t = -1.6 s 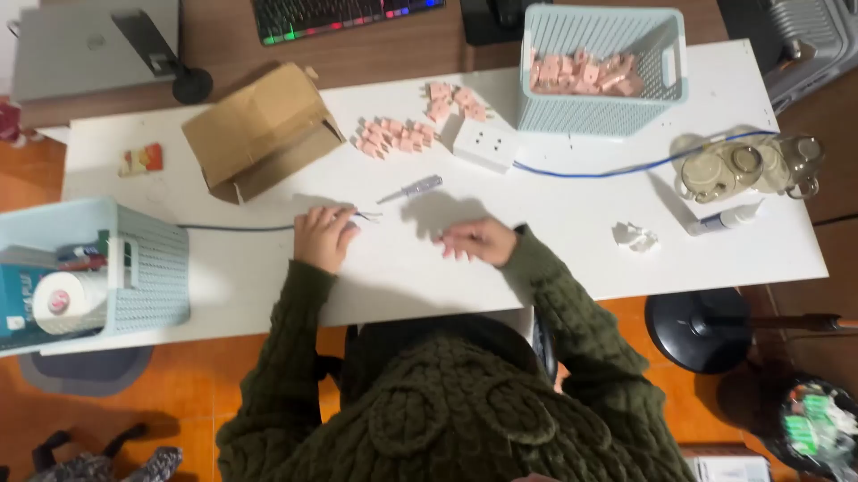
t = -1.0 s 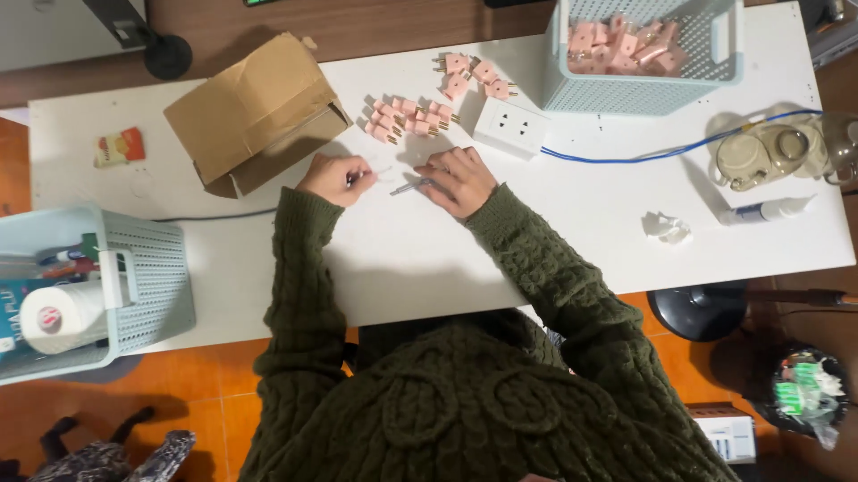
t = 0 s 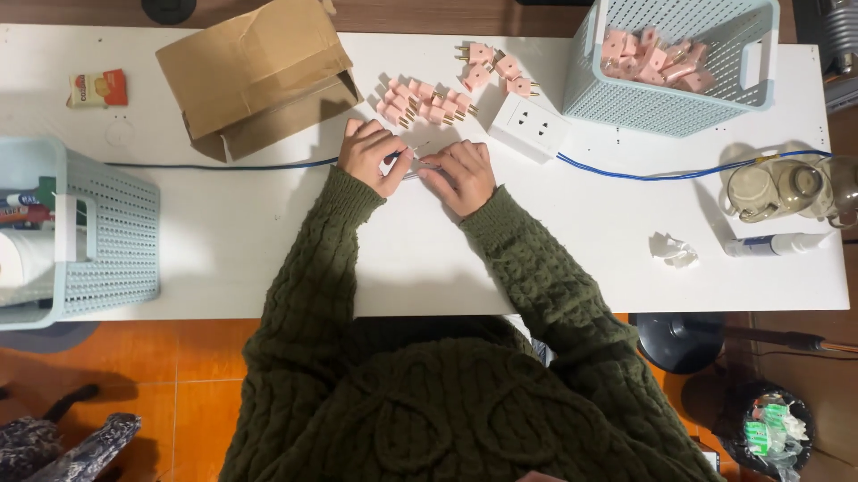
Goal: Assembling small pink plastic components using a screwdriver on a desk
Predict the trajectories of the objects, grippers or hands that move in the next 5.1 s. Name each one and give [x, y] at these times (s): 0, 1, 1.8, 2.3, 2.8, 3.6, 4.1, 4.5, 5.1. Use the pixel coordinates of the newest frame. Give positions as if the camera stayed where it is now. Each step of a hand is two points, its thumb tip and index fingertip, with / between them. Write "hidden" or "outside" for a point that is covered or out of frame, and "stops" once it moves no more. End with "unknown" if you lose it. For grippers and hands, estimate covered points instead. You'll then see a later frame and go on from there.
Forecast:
blue cable with stripped end: [268, 167] [280, 172] [286, 165] [288, 163] [286, 164] [283, 166] [268, 168] [259, 168] [241, 163]
clear-handled screwdriver: [418, 171] [418, 171] [418, 171] [418, 171] [418, 171] [418, 171] [418, 171] [425, 173] [446, 139]
left hand: [410, 150]/[399, 161] [412, 148]/[408, 159] [412, 149]/[408, 160] [409, 144]/[406, 158] [410, 146]/[405, 161] [416, 152]/[404, 163] [387, 143]/[383, 154] [373, 135]/[367, 147] [361, 132]/[358, 144]
right hand: [418, 170]/[425, 162] [432, 156]/[431, 160] [436, 153]/[431, 155] [430, 162]/[433, 145] [434, 155]/[435, 158] [427, 162]/[429, 159] [434, 181]/[440, 157] [435, 176]/[440, 168] [446, 146]/[450, 137]

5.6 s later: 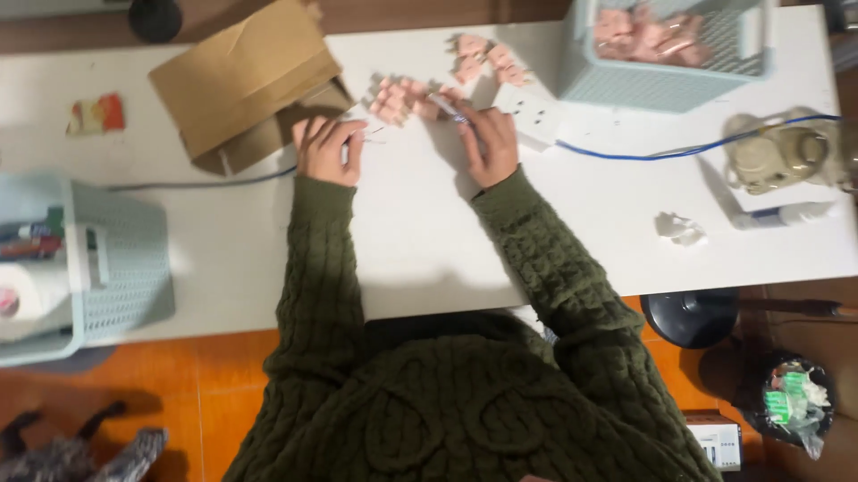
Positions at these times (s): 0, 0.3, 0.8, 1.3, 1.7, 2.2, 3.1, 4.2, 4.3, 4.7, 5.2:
clear-handled screwdriver: [453, 111] [465, 116] [474, 122] [501, 129] [507, 134] [518, 129] [536, 113] [481, 154] [476, 158] [476, 164] [474, 170]
pink plug body: [390, 114] [390, 114] [390, 114] [390, 118] [390, 121] [425, 136] [457, 177] [452, 178] stops
left hand: [360, 133]/[366, 129] [361, 137]/[363, 138] [363, 151]/[356, 150] [391, 134]/[382, 103] [390, 135]/[381, 109] [414, 142]/[416, 132] [452, 187]/[460, 162] [460, 182]/[448, 174] [458, 190]/[445, 180] stops
right hand: [462, 125]/[460, 105] [467, 121]/[465, 107] [463, 123]/[471, 113] [488, 125]/[489, 122] [490, 130]/[490, 126] [502, 127]/[513, 116] [517, 124]/[552, 83] [471, 163]/[475, 137] [470, 166]/[467, 143] [453, 166]/[455, 150] [473, 168]/[458, 152]

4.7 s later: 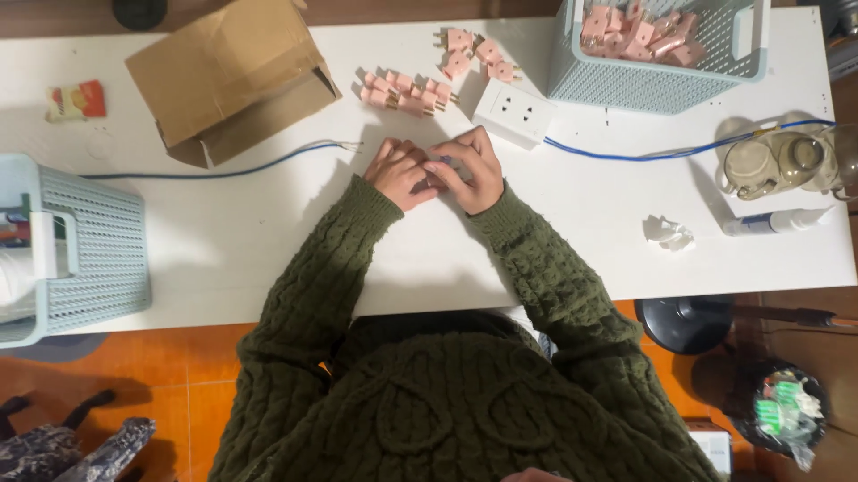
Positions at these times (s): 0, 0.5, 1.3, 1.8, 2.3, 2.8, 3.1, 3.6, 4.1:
clear-handled screwdriver: [449, 162] [446, 167] [451, 158] [454, 159] [446, 165] [447, 164] [448, 164] [445, 165] [468, 149]
right hand: [431, 164]/[432, 147] [450, 166]/[436, 149] [456, 159]/[445, 138] [453, 166]/[447, 137] [445, 172]/[440, 153] [454, 168]/[443, 146] [455, 167]/[445, 145] [431, 171]/[434, 145] [461, 151]/[475, 129]

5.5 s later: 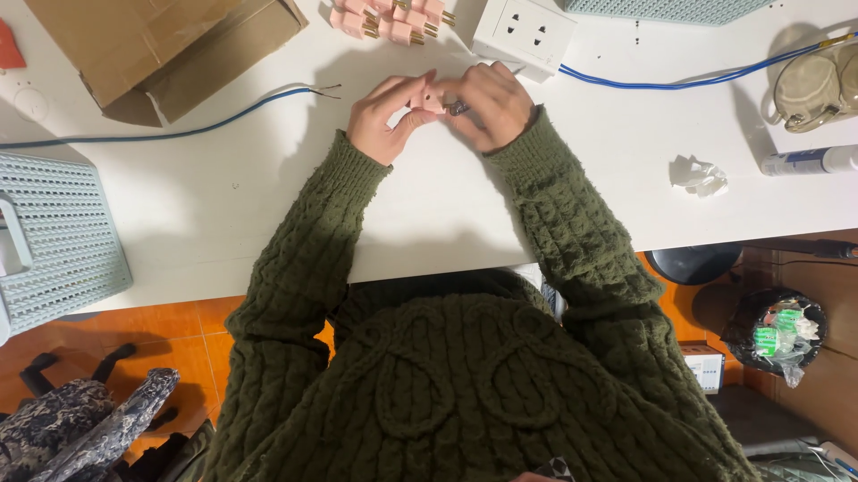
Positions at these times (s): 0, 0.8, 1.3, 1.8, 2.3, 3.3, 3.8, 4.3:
clear-handled screwdriver: [456, 107] [472, 87] [470, 92] [469, 94] [466, 96] [461, 97] [476, 87] [493, 59]
left hand: [435, 108]/[432, 79] [438, 112]/[429, 90] [441, 111]/[431, 91] [442, 111]/[430, 89] [437, 109]/[430, 88] [444, 110]/[436, 95] [433, 107]/[428, 93] [420, 91]/[423, 99]
right hand: [436, 113]/[434, 95] [472, 93]/[480, 63] [459, 101]/[485, 78] [458, 104]/[480, 79] [466, 105]/[470, 77] [470, 105]/[467, 68] [489, 91]/[490, 67] [496, 70]/[487, 31]

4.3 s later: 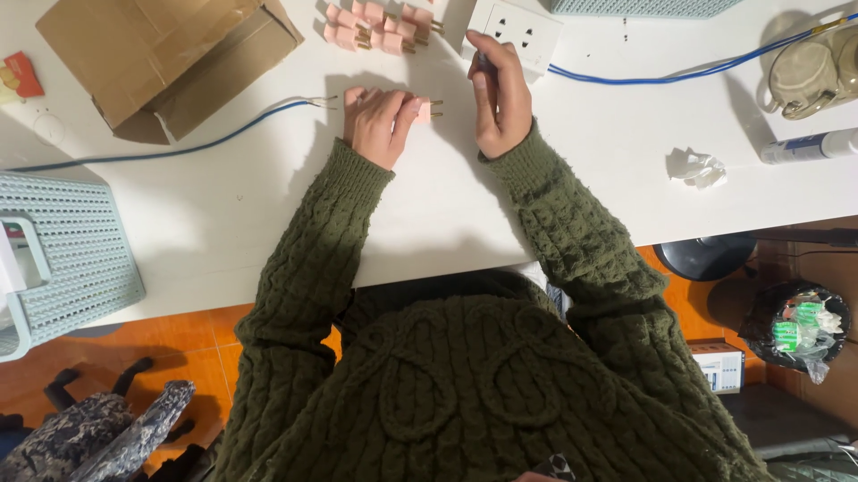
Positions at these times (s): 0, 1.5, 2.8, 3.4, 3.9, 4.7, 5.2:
clear-handled screwdriver: [480, 64] [435, 113] [449, 121] [450, 131] [475, 102] [471, 78] [458, 80]
pink plug body: [421, 110] [377, 81] [425, 124] [423, 132] stops
left hand: [414, 99]/[418, 107] [356, 69]/[372, 47] [427, 117]/[425, 80] [416, 148]/[424, 95] [427, 151]/[424, 110] [430, 147]/[424, 126] [432, 143]/[426, 125]
right hand: [484, 75]/[472, 38] [415, 118]/[421, 102] [424, 141]/[429, 112] [424, 149]/[429, 124] [444, 113]/[451, 81] [451, 84]/[449, 51] [460, 73]/[465, 39]

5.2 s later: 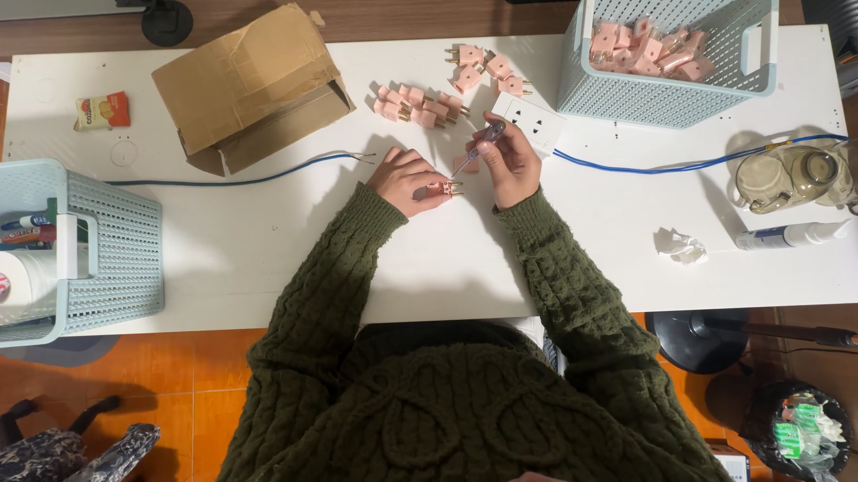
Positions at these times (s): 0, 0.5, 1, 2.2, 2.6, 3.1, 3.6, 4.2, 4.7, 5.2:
blue cable with stripped end: [244, 182] [244, 182] [244, 182] [236, 185] [254, 185] [258, 185] [253, 185] [256, 182] [277, 185] [277, 184]
clear-handled screwdriver: [479, 147] [476, 151] [493, 138] [461, 138] [461, 133] [461, 129] [441, 131] [452, 130] [461, 129] [461, 129]
left hand: [449, 198]/[445, 183] [453, 199]/[446, 183] [422, 171]/[414, 157] [356, 157]/[344, 163] [387, 169]/[373, 178] [396, 171]/[378, 181] [396, 170]/[380, 179] [403, 170]/[388, 179] [421, 176]/[406, 183] [423, 173]/[409, 178]
right hand: [481, 142]/[487, 117] [480, 149]/[485, 121] [486, 143]/[495, 128] [474, 141]/[474, 136] [476, 136]/[477, 133] [476, 133]/[478, 131] [451, 135]/[453, 131] [460, 145]/[461, 145] [435, 184]/[438, 169] [430, 181]/[434, 174]

